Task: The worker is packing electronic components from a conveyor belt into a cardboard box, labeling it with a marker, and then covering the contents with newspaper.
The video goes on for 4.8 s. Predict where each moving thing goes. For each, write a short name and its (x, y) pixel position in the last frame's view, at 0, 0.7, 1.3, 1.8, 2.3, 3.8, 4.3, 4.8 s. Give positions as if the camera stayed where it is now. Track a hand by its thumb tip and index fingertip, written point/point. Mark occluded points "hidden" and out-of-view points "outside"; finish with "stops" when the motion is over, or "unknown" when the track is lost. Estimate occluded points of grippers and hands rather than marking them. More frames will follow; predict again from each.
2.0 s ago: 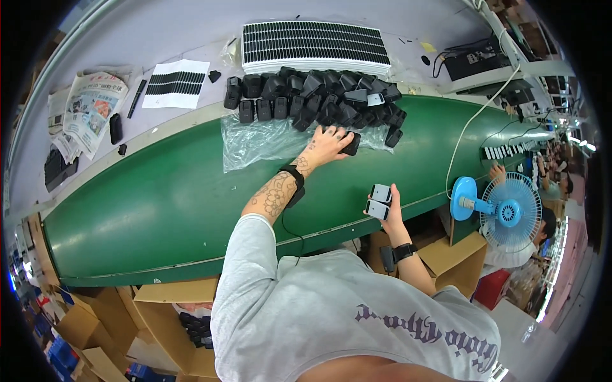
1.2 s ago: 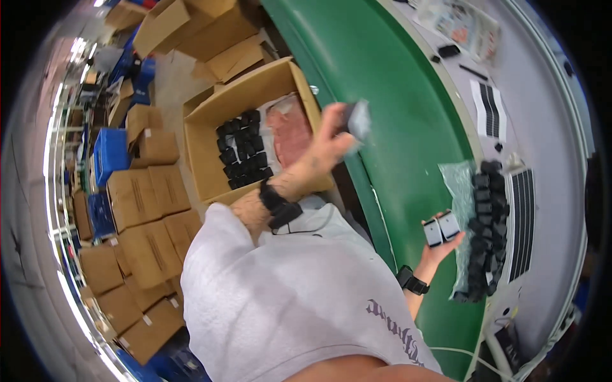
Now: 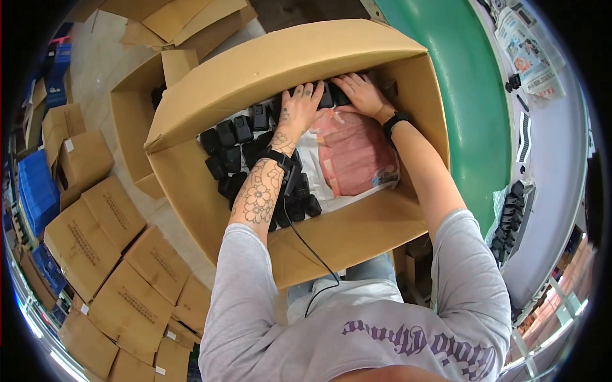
pair of black and silver components: (338, 94) (352, 90) (346, 89) (348, 91) (347, 91) hidden hidden hidden
left hand: (324, 109)/(320, 83) (291, 118)/(292, 108) (244, 278)/(244, 267) (225, 265)/(219, 257) (225, 265)/(220, 258) (488, 242)/(500, 239) (482, 250)/(492, 244) (483, 246)/(490, 245)
right hand: (337, 108)/(334, 77) (368, 125)/(375, 112) (350, 96)/(363, 86) (353, 94)/(366, 85) (353, 97)/(360, 92) (480, 269)/(490, 271) (478, 257)/(490, 258) (477, 254)/(490, 254)

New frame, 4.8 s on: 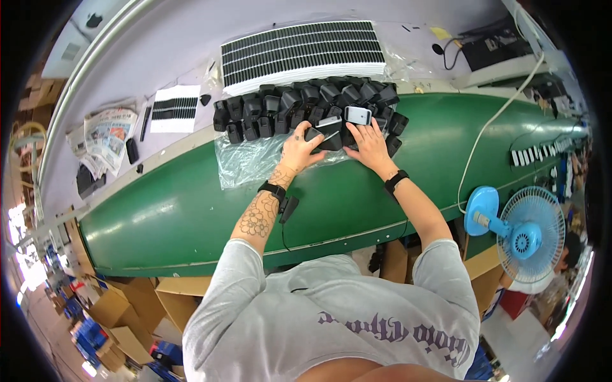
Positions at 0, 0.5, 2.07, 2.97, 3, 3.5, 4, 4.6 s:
handful of black and silver components: (317, 138) (299, 148) (220, 295) (247, 364) (246, 363) (241, 355) (238, 355) (230, 335)
handful of black components: (354, 136) (350, 134) (263, 204) (199, 275) (199, 274) (203, 267) (206, 268) (198, 281)
left hand: (323, 150)/(323, 137) (308, 156)/(299, 137) (208, 299)/(204, 284) (242, 368)/(240, 359) (241, 367)/(239, 358) (235, 360)/(233, 351) (230, 360)/(228, 352) (219, 340)/(220, 333)
right hand: (347, 148)/(349, 123) (347, 146)/(350, 122) (261, 221)/(259, 193) (206, 277)/(193, 273) (206, 277)/(193, 273) (207, 270)/(197, 260) (210, 270)/(203, 261) (201, 284)/(194, 276)

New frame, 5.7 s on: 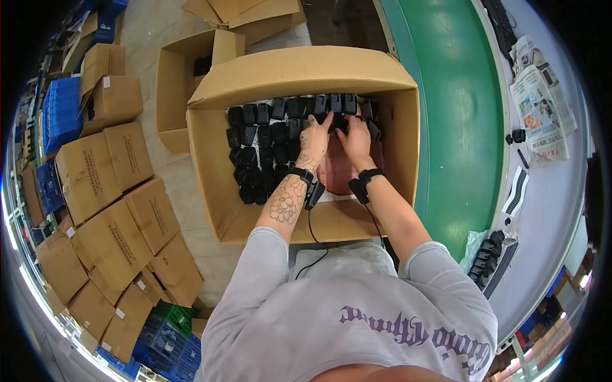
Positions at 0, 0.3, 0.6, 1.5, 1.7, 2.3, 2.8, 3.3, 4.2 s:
handful of black and silver components: (322, 122) (314, 134) (313, 144) (319, 128) stops
left hand: (331, 135)/(331, 112) (304, 128)/(301, 123) (302, 130)/(310, 128) (323, 137)/(316, 120) (325, 136)/(321, 119) (320, 151)/(321, 139) (309, 107)/(301, 108) (321, 104)/(307, 100) (317, 98)/(308, 104)
right hand: (342, 129)/(349, 120) (326, 148)/(329, 141) (313, 158)/(313, 152) (326, 120)/(337, 121) (329, 117)/(341, 119) (332, 121)/(338, 124) (407, 186)/(420, 181) (410, 186)/(419, 187) (409, 185)/(418, 186)

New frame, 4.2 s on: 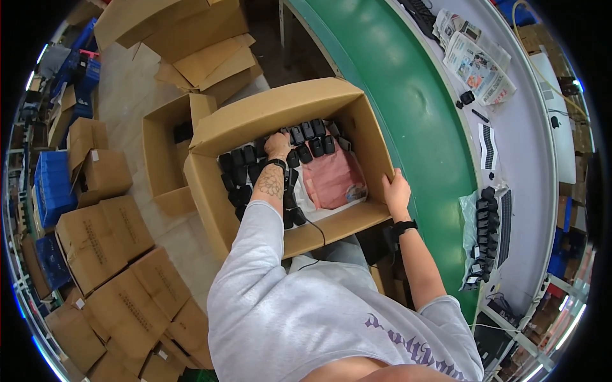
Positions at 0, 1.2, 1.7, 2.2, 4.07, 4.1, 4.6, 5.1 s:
black and silver component: hidden hidden hidden hidden (462, 299) (462, 300) (480, 285) (474, 252)
black plastic component: hidden hidden hidden hidden (468, 259) (468, 258) (468, 274) (468, 254)
left hand: (287, 133)/(281, 141) (277, 163)/(276, 165) (277, 254)/(277, 245) (306, 233)/(302, 218) (467, 267)/(471, 261) (468, 266)/(470, 259) (477, 270)/(474, 266) (478, 247)/(472, 240)
right hand: (386, 175)/(394, 173) (383, 174)/(393, 172) (388, 193)/(396, 183) (381, 307)/(378, 307) (464, 293)/(463, 300) (464, 294)/(463, 300) (482, 281)/(485, 285) (471, 281)/(464, 287)

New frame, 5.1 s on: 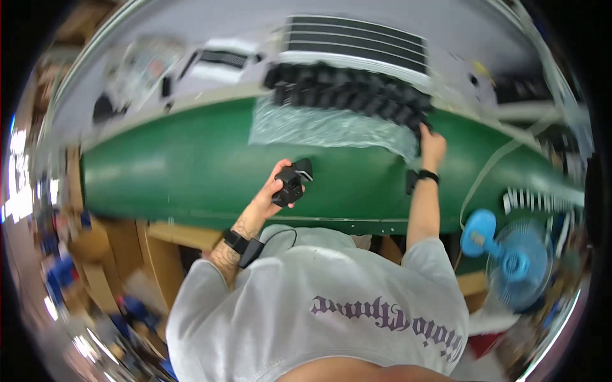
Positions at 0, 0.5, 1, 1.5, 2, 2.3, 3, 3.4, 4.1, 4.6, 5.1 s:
pair of black components: (421, 125) (430, 133) (193, 246) (214, 252) (220, 244) (217, 245) (212, 249) (214, 249) (204, 263) stops
black and silver component: (302, 170) (173, 295) (167, 352) (195, 357) (190, 356) (186, 353) (161, 350) (172, 347) (164, 345) (187, 275) (169, 305)
black plastic component: (289, 180) (197, 285) (192, 340) (222, 356) (220, 354) (216, 351) (201, 325) (210, 329) (205, 317) (213, 314) (208, 312)
black plastic component: (285, 195) (210, 289) (206, 337) (234, 354) (232, 351) (229, 349) (214, 324) (223, 329) (218, 317) (227, 316) (221, 313)
left hand: (278, 179)/(289, 161) (192, 285)/(193, 269) (197, 342)/(193, 326) (230, 361)/(225, 348) (228, 360)/(224, 348) (224, 357)/(221, 344) (204, 326)/(203, 314) (213, 331)/(213, 321) (205, 314)/(202, 304) (217, 316)/(215, 307) (209, 312)/(211, 302)
right hand: (423, 124)/(430, 136) (428, 119)/(440, 131) (194, 255)/(194, 246) (212, 258)/(215, 250) (212, 244)/(216, 243) (215, 243)/(209, 239) (210, 252)/(210, 242) (211, 250)/(213, 241) (202, 300)/(197, 300) (208, 242)/(205, 232) (193, 265)/(197, 262)

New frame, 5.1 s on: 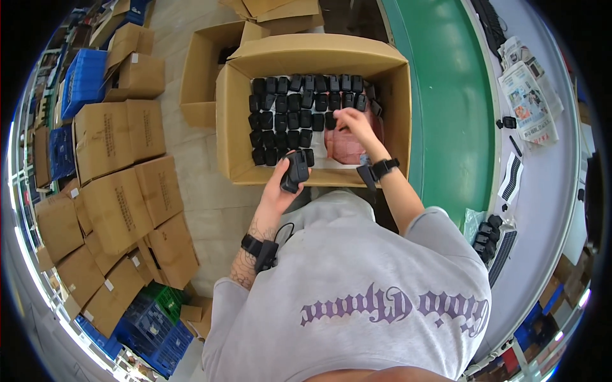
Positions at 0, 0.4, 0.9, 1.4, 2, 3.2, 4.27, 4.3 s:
black plastic component: (297, 167) (304, 163) (302, 165) (326, 150) (357, 119) stops
black plastic component: (290, 181) (296, 178) (296, 182) (314, 167) (280, 184) (330, 157) (372, 119) (373, 119)
left hand: (283, 159)/(296, 155) (287, 156)/(299, 154) (285, 160)/(297, 159) (311, 145)/(321, 144) (277, 168)/(286, 158) (320, 152)/(317, 125) (223, 185)/(231, 171) (224, 179)/(232, 165)
right hand: (339, 115)/(339, 118) (345, 127)/(341, 129) (346, 126)/(344, 127) (327, 168)/(317, 137) (361, 126)/(361, 108) (328, 158)/(329, 146) (368, 120)/(382, 116) (369, 120)/(380, 115)

